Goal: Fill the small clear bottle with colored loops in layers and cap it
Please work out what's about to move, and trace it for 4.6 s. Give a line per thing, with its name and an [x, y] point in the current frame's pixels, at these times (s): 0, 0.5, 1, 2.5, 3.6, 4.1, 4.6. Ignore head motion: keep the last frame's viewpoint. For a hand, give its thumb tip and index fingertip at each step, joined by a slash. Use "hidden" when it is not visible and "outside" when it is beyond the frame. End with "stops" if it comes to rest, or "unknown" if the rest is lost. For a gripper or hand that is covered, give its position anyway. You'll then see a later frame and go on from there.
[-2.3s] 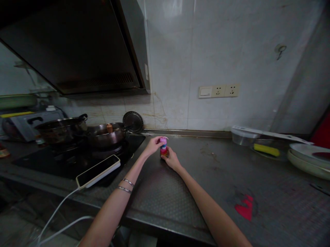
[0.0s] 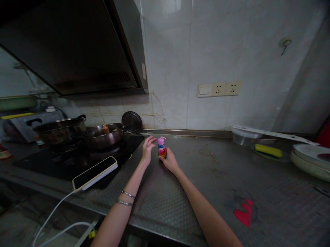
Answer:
pink bottle cap: [161, 141] [161, 141] [161, 141] [154, 134] [154, 149] stops
left hand: [155, 145]/[154, 137] [156, 146]/[155, 137] [157, 146]/[155, 137] [158, 137]/[157, 135] [156, 150]/[151, 148] [155, 153]/[152, 150] [150, 143]/[152, 140]

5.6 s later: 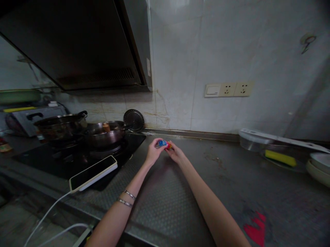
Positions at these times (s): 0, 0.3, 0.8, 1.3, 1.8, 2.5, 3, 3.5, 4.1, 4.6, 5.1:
small clear bottle: [165, 145] [172, 143] [168, 136] [168, 136] [171, 134] [171, 135] [172, 134] stops
bunch of blue loops: [161, 143] [169, 148] [169, 159] [169, 159] [169, 159] [169, 159] [169, 159] [169, 157] [172, 162] stops
bunch of pink loops: [167, 145] [172, 143] [167, 141] [167, 138] [169, 137] [170, 138] [171, 137] [173, 136] [170, 137] [172, 137] [172, 136]
left hand: [166, 146]/[163, 140] [169, 151]/[168, 144] [163, 149]/[164, 148] [164, 150]/[164, 146] [165, 147]/[167, 144] [166, 147]/[167, 146] [165, 146]/[165, 149] [165, 150]/[164, 151] [169, 152]/[168, 142] [169, 151]/[171, 144] [165, 147]/[170, 145]
right hand: [170, 141]/[169, 143] [175, 138]/[176, 138] [167, 137]/[169, 128] [169, 135]/[171, 128] [173, 133]/[173, 129] [174, 132]/[173, 130] [174, 133]/[173, 129] [176, 133]/[176, 127] [172, 134]/[173, 128] [176, 133]/[174, 129] [176, 132]/[175, 128]

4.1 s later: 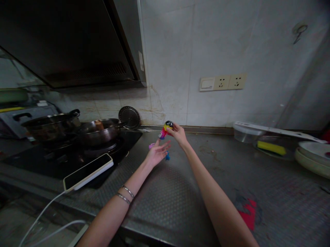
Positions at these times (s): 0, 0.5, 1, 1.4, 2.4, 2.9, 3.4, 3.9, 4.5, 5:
left hand: [164, 147]/[163, 137] [164, 146]/[166, 139] [161, 142]/[165, 140] [160, 142]/[163, 141] [163, 146]/[163, 148] [161, 145]/[162, 142] [161, 148]/[162, 142] [167, 150]/[168, 138] [164, 142]/[165, 141] [160, 141]/[162, 141]

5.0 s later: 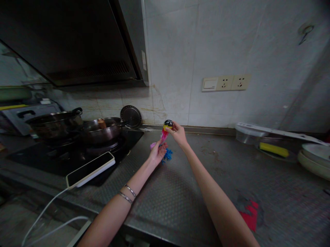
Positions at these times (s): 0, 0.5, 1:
bunch of pink loops: [163, 138] [163, 148] [165, 147]

